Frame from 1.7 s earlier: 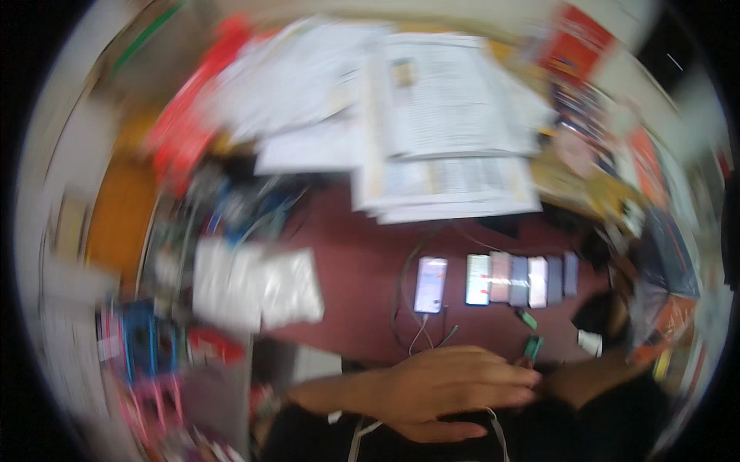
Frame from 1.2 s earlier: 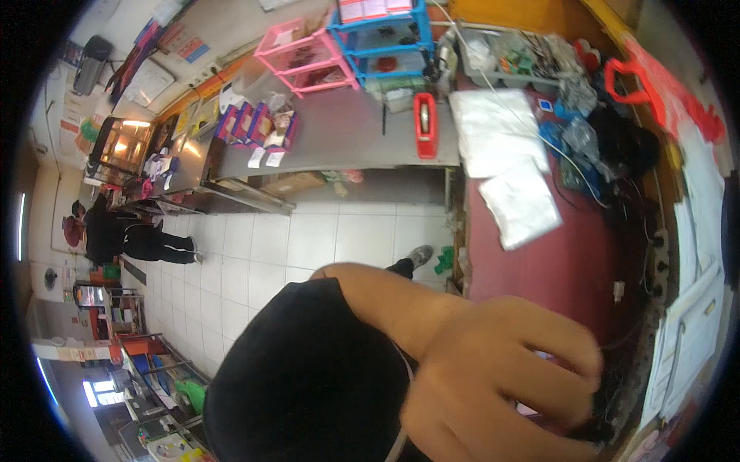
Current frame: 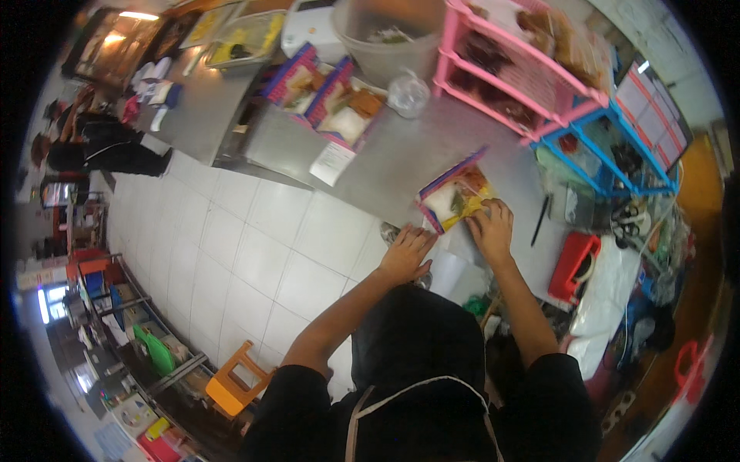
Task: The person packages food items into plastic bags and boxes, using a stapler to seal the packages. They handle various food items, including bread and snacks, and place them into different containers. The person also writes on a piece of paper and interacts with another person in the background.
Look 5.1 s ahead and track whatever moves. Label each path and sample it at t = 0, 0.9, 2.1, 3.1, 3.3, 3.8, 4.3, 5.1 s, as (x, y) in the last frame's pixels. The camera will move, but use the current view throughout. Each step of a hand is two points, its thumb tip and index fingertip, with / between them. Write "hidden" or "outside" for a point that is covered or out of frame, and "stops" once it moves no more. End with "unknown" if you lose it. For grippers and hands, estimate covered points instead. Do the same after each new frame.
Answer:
printed cardboard meal box: (457, 194) (499, 177) stops
black pen: (540, 221) (525, 253) (507, 253) (510, 260) stops
white order receipt: (435, 237) (487, 228) stops
left hand: (431, 263)/(436, 236) (466, 245)/(474, 212) (469, 252)/(476, 212) stops
right hand: (470, 220)/(475, 215) (504, 243)/(504, 243) (485, 241)/(487, 241) (488, 246)/(489, 248) (493, 245)/(495, 248) (485, 249)/(487, 249) (499, 243)/(501, 245) (490, 250)/(493, 252)

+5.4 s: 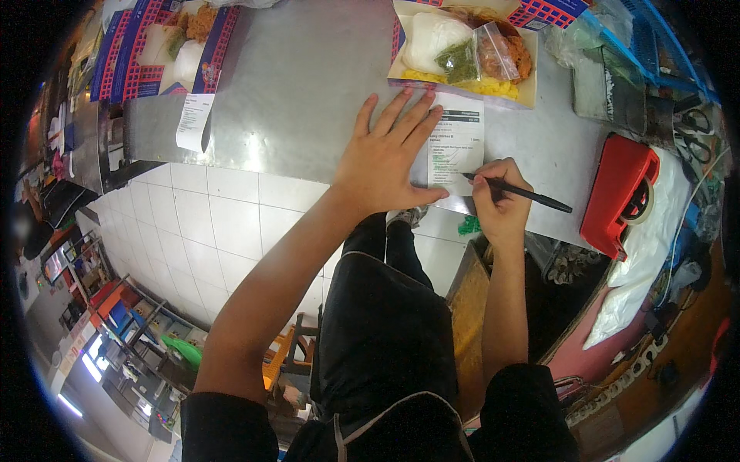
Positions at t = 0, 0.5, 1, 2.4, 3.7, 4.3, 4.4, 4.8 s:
printed cardboard meal box: (466, 49) (466, 49) (466, 49) (454, 61) (415, 161) (433, 180) (460, 171) (551, 157)
black pen: (520, 192) (514, 191) (542, 137) hidden (543, 138) stops
white order receipt: (455, 145) (454, 145) (454, 146) (431, 167) stops
right hand: (475, 176)/(481, 179) (469, 174)/(475, 175) (542, 163)/(551, 166) (497, 100)/(514, 62) (479, 182)/(491, 148) (594, 191)/(578, 195) (597, 198)/(582, 199) (580, 230)/(570, 231)

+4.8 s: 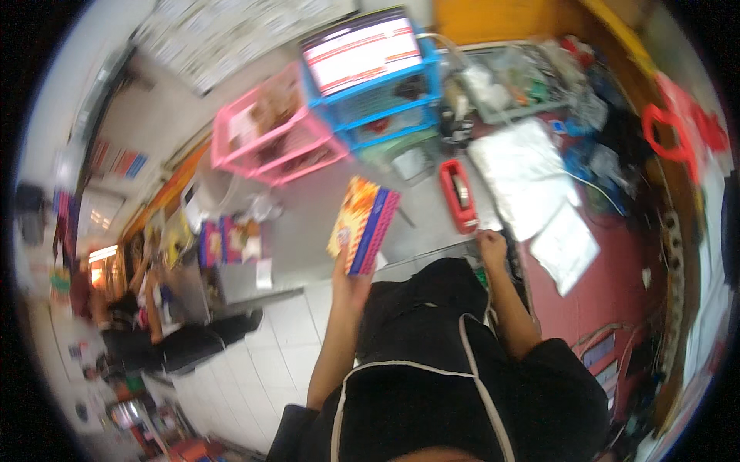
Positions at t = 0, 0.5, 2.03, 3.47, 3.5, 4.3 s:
printed cardboard meal box: (363, 224) (316, 229) (320, 242) (323, 246) (324, 246) (306, 234)
clear plastic carrier bag: hidden hidden (564, 248) (573, 251) (573, 249) (347, 224)
small knotted clear plastic bundle: (264, 208) (264, 208) (291, 198) (331, 194) stops
left hand: (342, 246)/(353, 237) (301, 252)/(314, 240) (280, 191)/(282, 185) (314, 252)/(299, 244) (316, 253)/(299, 245) (361, 250)/(375, 237)
right hand: (474, 231)/(473, 236) (335, 248)/(349, 253) (549, 248)/(557, 244) (569, 265)/(576, 266) (570, 265)/(577, 266) (391, 250)/(395, 244)

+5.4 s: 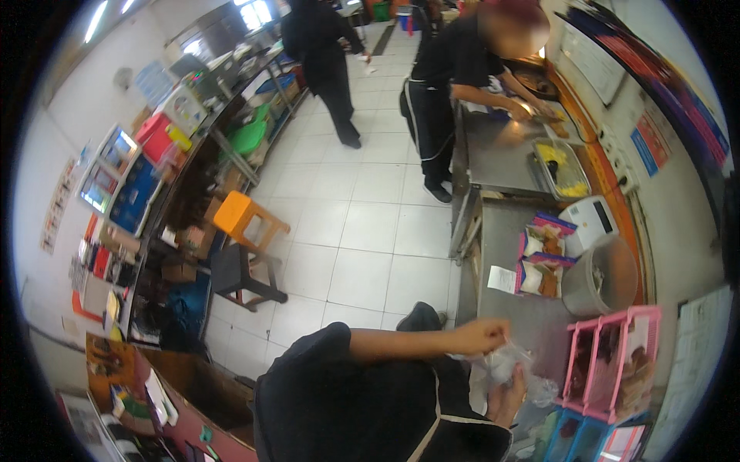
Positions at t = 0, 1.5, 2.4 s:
clear plastic carrier bag: (505, 364) (443, 326) (506, 301)
left hand: (502, 341)/(499, 342) (418, 323)/(418, 317) (510, 343)/(510, 339)
right hand: (519, 366)/(517, 356) (487, 378)/(521, 357) (519, 350)/(503, 346)

